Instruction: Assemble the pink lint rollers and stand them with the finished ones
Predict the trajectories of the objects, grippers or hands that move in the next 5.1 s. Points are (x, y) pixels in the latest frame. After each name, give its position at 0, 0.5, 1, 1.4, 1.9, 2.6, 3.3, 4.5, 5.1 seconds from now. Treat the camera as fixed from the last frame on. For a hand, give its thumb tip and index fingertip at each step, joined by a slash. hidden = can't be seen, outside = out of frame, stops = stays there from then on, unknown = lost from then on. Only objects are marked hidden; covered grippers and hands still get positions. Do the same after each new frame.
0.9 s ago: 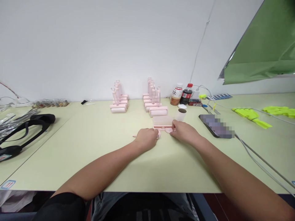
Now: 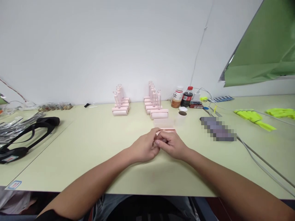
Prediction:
translucent pink roller handle: (159, 139) (168, 141) (194, 115) (187, 122) (183, 123) (184, 123) (183, 126) (183, 124) (181, 122)
small round pink cap: hidden (153, 146) (148, 141) (154, 147) (154, 136) (156, 135) (159, 135) stops
left hand: (159, 148)/(161, 133) (162, 147)/(163, 153) (158, 148)/(147, 148) (160, 153)/(155, 146) (158, 139)/(155, 130) (163, 153)/(169, 140) (162, 154)/(166, 155) (162, 154)/(165, 156) (153, 117)/(156, 112)
right hand: (157, 141)/(161, 145) (159, 144)/(153, 143) (183, 121)/(186, 124) (181, 129)/(186, 130) (182, 124)/(188, 129) (183, 133)/(188, 134) (185, 134)/(184, 133) (183, 132)/(186, 127) (180, 130)/(179, 126)

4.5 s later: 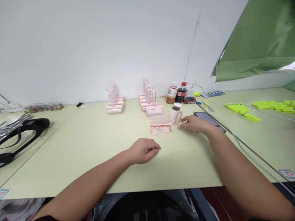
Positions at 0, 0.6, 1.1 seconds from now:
left hand: (157, 150)/(161, 152) (148, 114)/(151, 109) unknown
right hand: (178, 127)/(180, 123) (175, 125)/(174, 122) (183, 115)/(184, 109)

